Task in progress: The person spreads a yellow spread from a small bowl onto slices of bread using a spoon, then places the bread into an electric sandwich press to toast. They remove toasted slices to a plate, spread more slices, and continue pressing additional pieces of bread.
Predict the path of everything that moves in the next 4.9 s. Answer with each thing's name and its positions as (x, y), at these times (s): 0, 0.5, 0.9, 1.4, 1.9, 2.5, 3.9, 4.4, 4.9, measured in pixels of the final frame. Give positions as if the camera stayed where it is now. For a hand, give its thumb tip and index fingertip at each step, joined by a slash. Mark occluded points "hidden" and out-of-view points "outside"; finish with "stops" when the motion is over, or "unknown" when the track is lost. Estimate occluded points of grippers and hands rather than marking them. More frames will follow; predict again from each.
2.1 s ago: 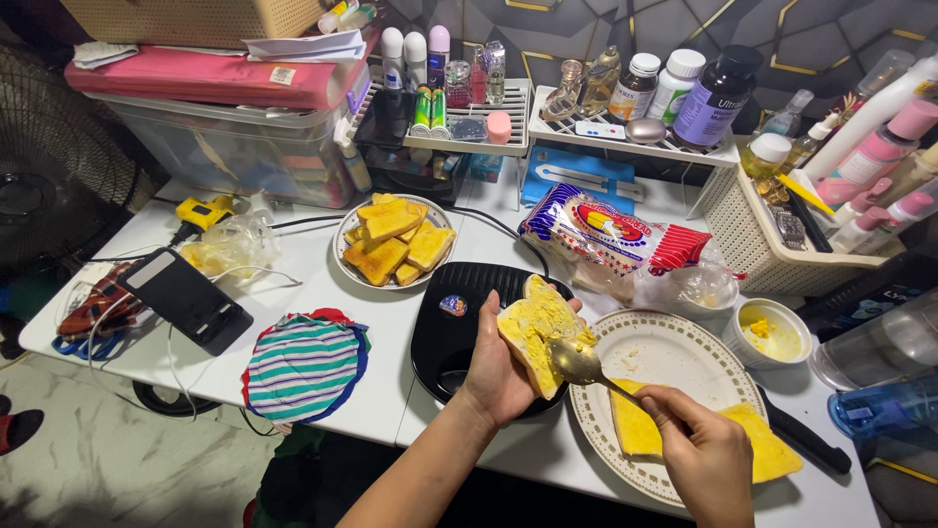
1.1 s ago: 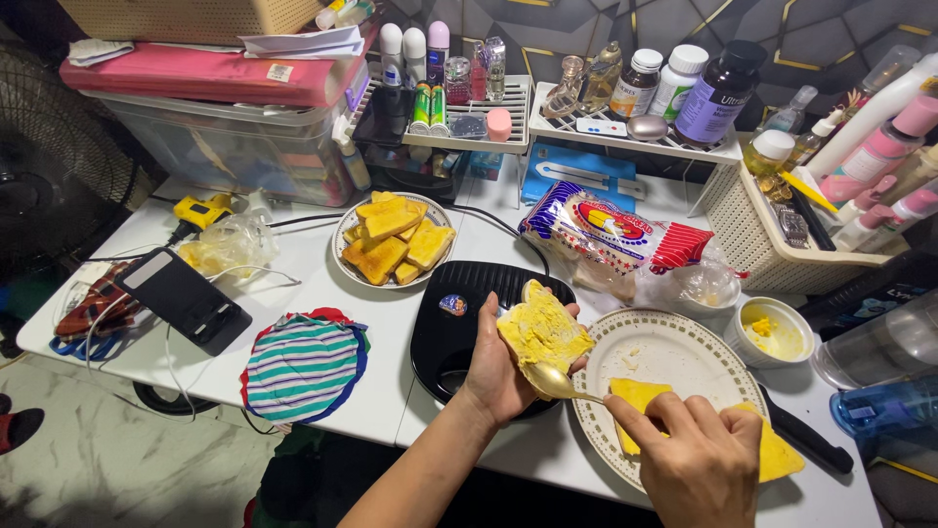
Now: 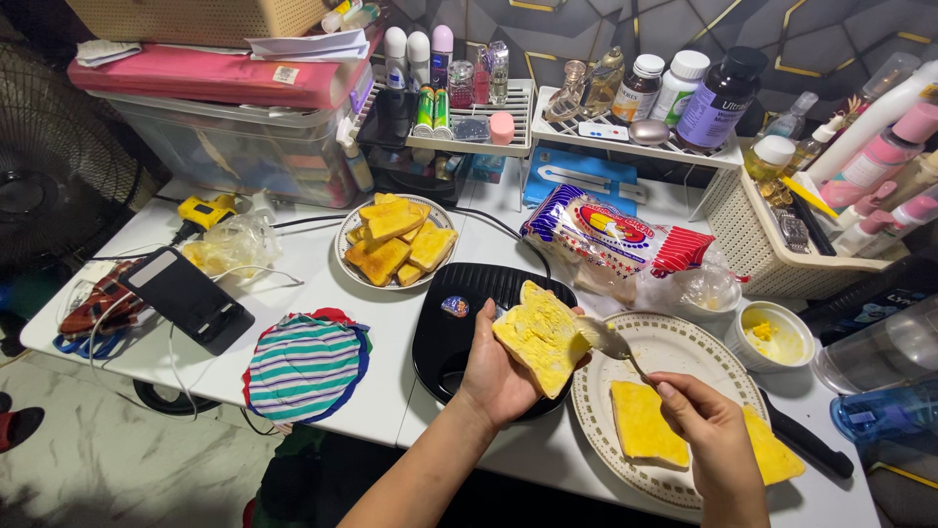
buttered bread slice: (542, 336) (542, 336) (534, 331) (527, 320) (537, 330) (542, 334) (564, 366) stops
gold metal spoon: (632, 361) (626, 359) (625, 350) (627, 354) (594, 356) (574, 366) (598, 371) (593, 380) (586, 385)
left hand: (490, 301)/(557, 296) (487, 302)/(553, 285) (473, 303)/(538, 281) (462, 298)/(524, 272) (491, 310)/(537, 284) (492, 309)/(545, 287) (525, 314)/(582, 316) (523, 315)/(588, 328) (518, 317)/(587, 328)
right hand: (663, 391)/(649, 379) (653, 390)/(642, 379) (652, 382)/(641, 371) (654, 402)/(657, 372) (625, 410)/(623, 377) (614, 414)/(603, 380) (640, 394)/(630, 372) (649, 407)/(630, 380) (633, 410)/(622, 388)

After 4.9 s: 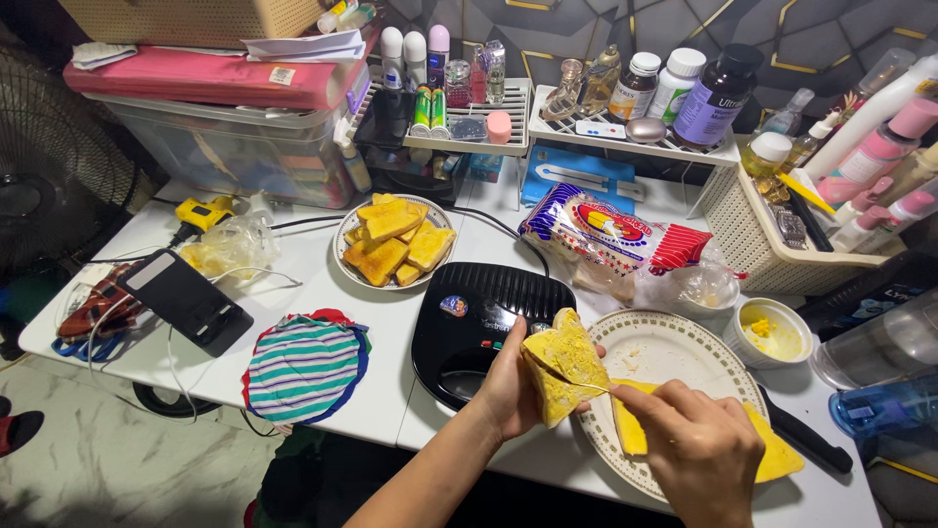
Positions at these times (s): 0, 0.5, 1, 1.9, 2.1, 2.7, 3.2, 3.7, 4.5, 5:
gold metal spoon: (585, 384) (616, 353) (622, 350) (616, 389) (635, 369) (633, 364) (658, 354) (608, 357) (608, 354) (620, 368)
left hand: (517, 317)/(586, 328) (530, 320)/(592, 337) (537, 325)/(600, 352) (533, 320)/(602, 346) (530, 316)/(598, 342) (517, 313)/(584, 323) (522, 318)/(586, 330) (528, 309)/(586, 327) stops
right hand: (631, 409)/(620, 388) (659, 371)/(653, 354) (666, 367)/(660, 350) (664, 407)/(648, 386) (691, 391)/(674, 369) (705, 398)/(663, 368) (729, 381)/(693, 359) (661, 393)/(642, 366) (639, 385)/(630, 363) (669, 395)/(660, 374)

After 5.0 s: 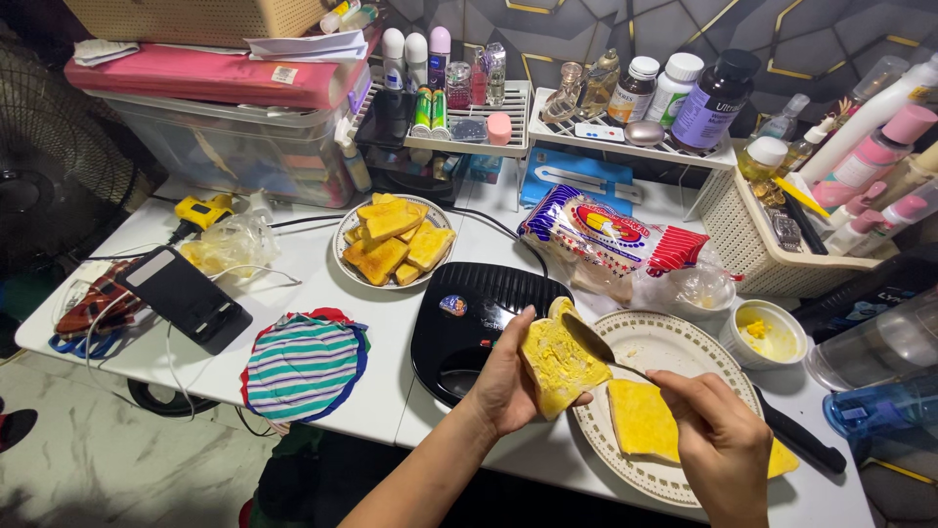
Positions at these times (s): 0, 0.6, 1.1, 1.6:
buttered bread slice: (561, 361) (562, 363) (541, 337) (541, 339)
gold metal spoon: (619, 365) (591, 359) (611, 368) (611, 359)
left hand: (527, 306)/(582, 321) (527, 312)/(577, 326) (492, 296)/(557, 300) (492, 296)/(558, 300)
right hand: (667, 392)/(657, 371) (632, 385)/(622, 366) (674, 416)/(656, 380) (660, 399)/(651, 370)

